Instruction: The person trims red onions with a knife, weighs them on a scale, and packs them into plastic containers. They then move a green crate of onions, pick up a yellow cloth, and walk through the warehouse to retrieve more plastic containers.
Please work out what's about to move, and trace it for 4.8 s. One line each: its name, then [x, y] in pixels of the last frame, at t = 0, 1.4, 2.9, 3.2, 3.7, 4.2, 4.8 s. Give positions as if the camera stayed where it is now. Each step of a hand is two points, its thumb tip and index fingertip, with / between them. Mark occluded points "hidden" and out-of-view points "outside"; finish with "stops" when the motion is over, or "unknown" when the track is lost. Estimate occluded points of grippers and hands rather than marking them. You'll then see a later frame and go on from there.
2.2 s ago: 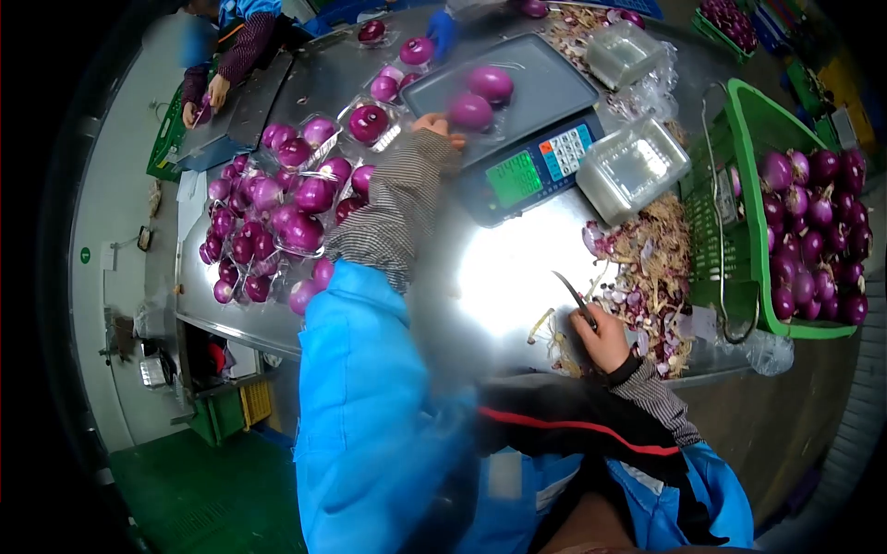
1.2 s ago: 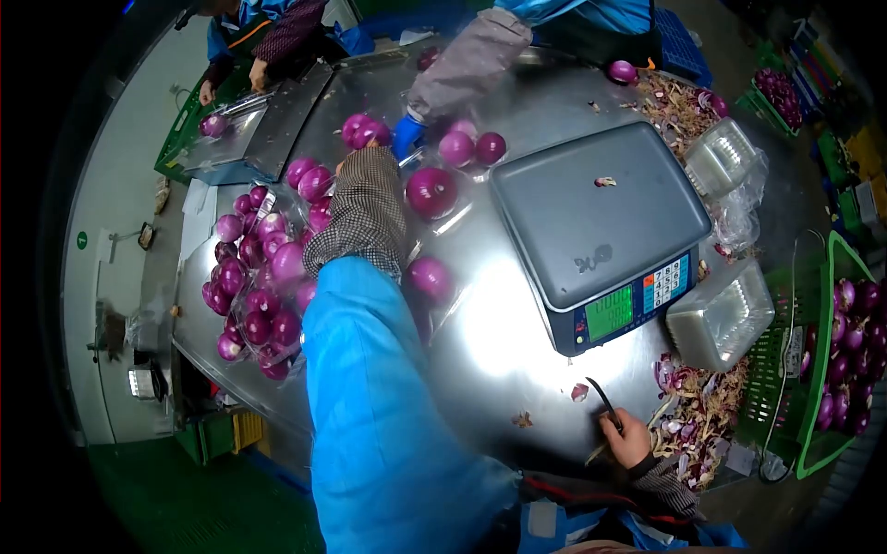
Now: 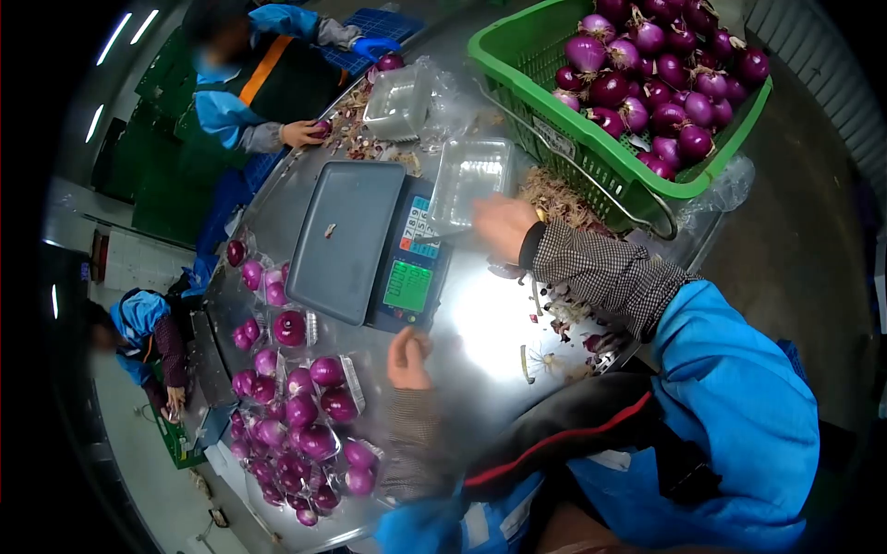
curved knife with yellow handle: hidden [644, 286] [614, 277] [630, 292] [621, 313] [622, 303] [603, 334]
clear plastic tray: [468, 187] hidden hidden hidden hidden hidden [508, 344]
red onion: hidden hidden [611, 328] [588, 306] [595, 316] [607, 331] [514, 336]
left hand: [410, 341]/[411, 329] [651, 119]/[638, 105] [618, 339]/[597, 289] [560, 283]/[576, 278] [610, 329]/[583, 284] [625, 345]/[593, 296] [533, 355]/[499, 317]
right hand: [490, 233]/[488, 229] [662, 274]/[660, 257] [631, 282]/[629, 268] [631, 317]/[620, 266] [647, 307]/[642, 290] [650, 298]/[642, 280] [604, 336]/[603, 327]

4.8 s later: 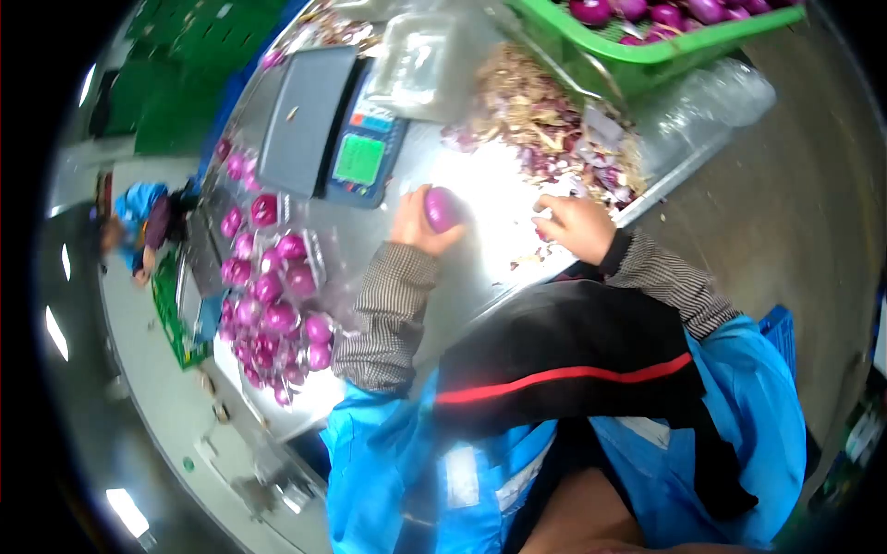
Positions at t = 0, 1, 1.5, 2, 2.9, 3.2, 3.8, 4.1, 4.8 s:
curved knife with yellow handle: [542, 220] [558, 248] [558, 248] hidden hidden hidden hidden hidden hidden
left hand: [461, 231]/[427, 187] [610, 252]/[620, 231] [784, 295]/[787, 285] [830, 151]/[831, 143] [761, 12]/[753, 6] outside [722, 4]/[723, 8] outside outside
right hand: [538, 221]/[542, 212] [634, 300]/[640, 297] [809, 292]/[799, 297] [858, 175]/[857, 182] unknown

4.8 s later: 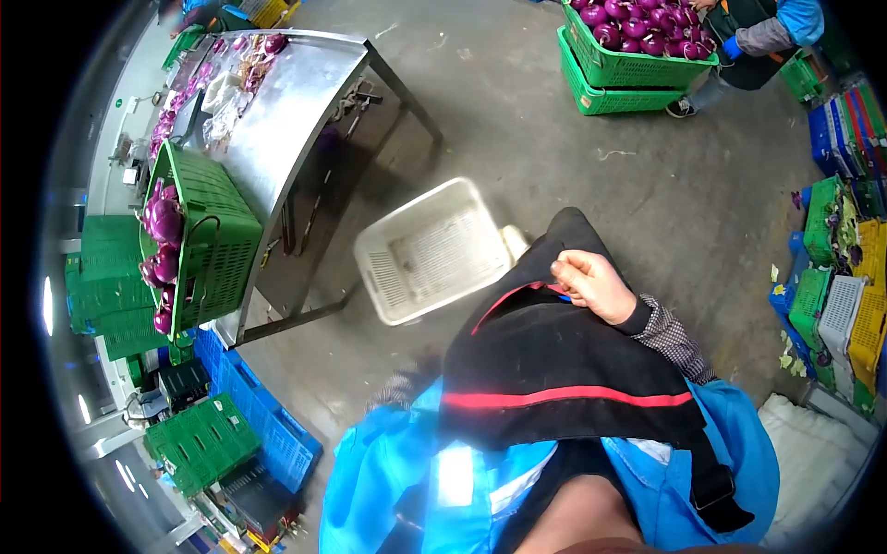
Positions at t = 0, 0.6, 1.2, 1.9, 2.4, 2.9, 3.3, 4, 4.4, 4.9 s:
left hand: [435, 345]/[429, 337] [483, 195]/[484, 186] [544, 32]/[544, 29] [542, 11]/[551, 12] unknown
right hand: [554, 265]/[558, 286] [621, 135]/[617, 147] [571, 54]/[583, 53] [559, 33]/[569, 38] [576, 31]/[579, 43] [583, 33]/[586, 42] [588, 36]/[589, 46] [631, 39]/[635, 49] [648, 50]/[652, 59] [681, 42]/[687, 52]

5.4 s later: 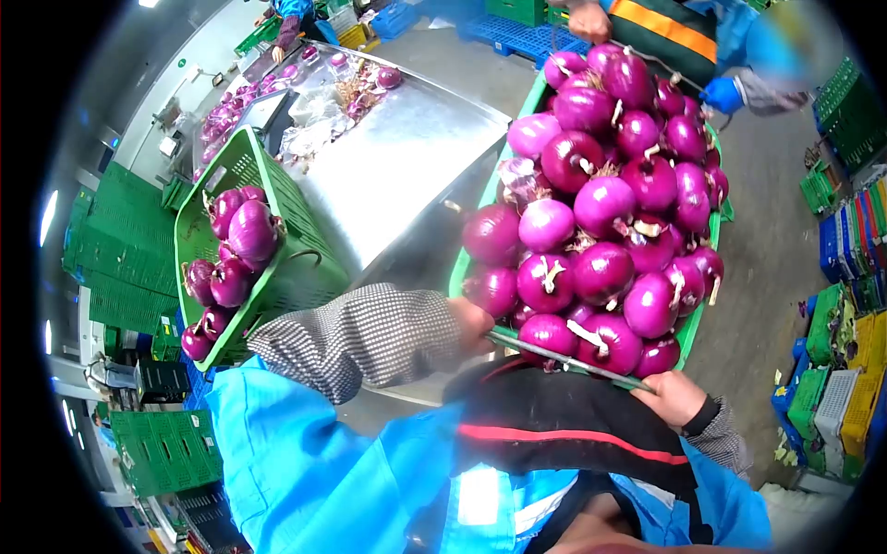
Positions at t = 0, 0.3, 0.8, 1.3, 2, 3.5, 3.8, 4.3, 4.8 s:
green crate heaped with red onions: [599, 215] [599, 215] [599, 215] [599, 215] [381, 119] [394, 119] stops
left hand: [485, 347]/[479, 339] [458, 328]/[444, 315] [411, 267]/[402, 264] [386, 192]/[380, 197] [358, 159]/[338, 166] unknown
right hand: [633, 395]/[640, 397] [665, 347]/[676, 345] [613, 217]/[632, 216] [539, 84]/[553, 77] [472, 73]/[481, 69] [521, 434]/[526, 422] unknown

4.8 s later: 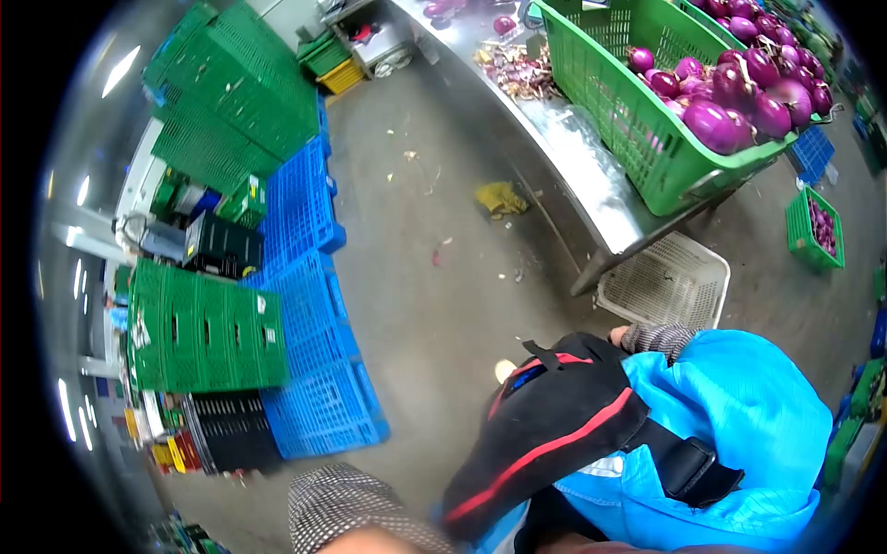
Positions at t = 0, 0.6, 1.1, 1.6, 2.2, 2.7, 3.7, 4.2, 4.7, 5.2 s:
curved knife with yellow handle: hidden hidden hidden hidden hidden [444, 36] [463, 46] [471, 50] stops
yellow cloth: [500, 199] [500, 199] [500, 199] [496, 191] [406, 131] [381, 92] [430, 18] [440, 13] [439, 4] [439, 4]

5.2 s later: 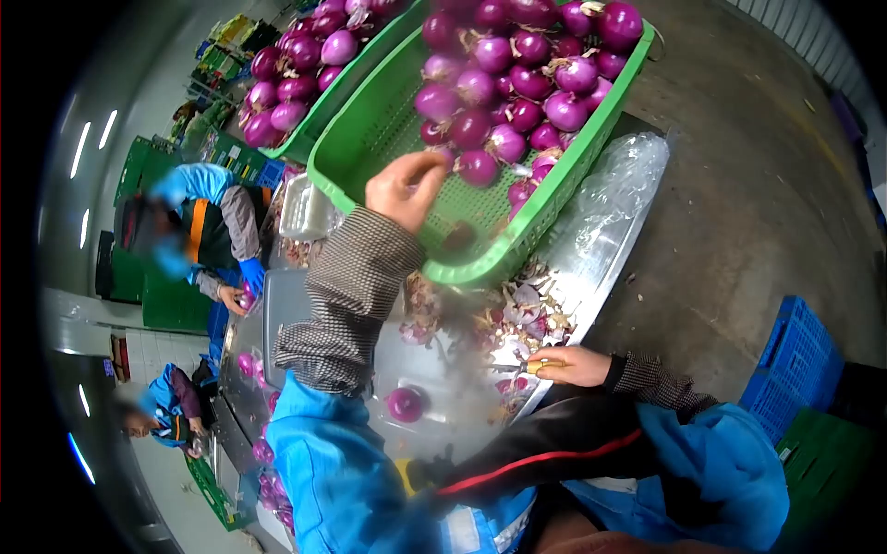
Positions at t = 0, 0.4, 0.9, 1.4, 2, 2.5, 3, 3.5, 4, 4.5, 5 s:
curved knife with yellow handle: [524, 367] [544, 386] [569, 352] [619, 296] [590, 309] [445, 393] [458, 390] [468, 381] [460, 356] [447, 401] [468, 353]
large dark red onion: hidden [531, 10] [531, 10] outside [457, 74] [425, 400] [434, 418] [402, 396] [442, 387] [443, 415] [438, 407]
left hand: [438, 176]/[438, 166] [465, 175]/[463, 167] [482, 109]/[467, 94] [563, 15]/outside [412, 57]/[447, 41] [401, 422]/[409, 374] [419, 436]/[414, 388] [435, 401]/[364, 393] [435, 434]/[414, 378] [428, 427]/[421, 386] [433, 428]/[409, 373]
right hand: [538, 374]/[528, 365] [543, 397]/[541, 380] [571, 362]/[566, 354] [614, 317]/[610, 312] [600, 325]/[587, 322] [476, 388]/[466, 379] [490, 386]/[470, 372] [485, 386]/[478, 370] [466, 384]/[449, 362] [480, 392]/[467, 384] [489, 366]/[479, 356]

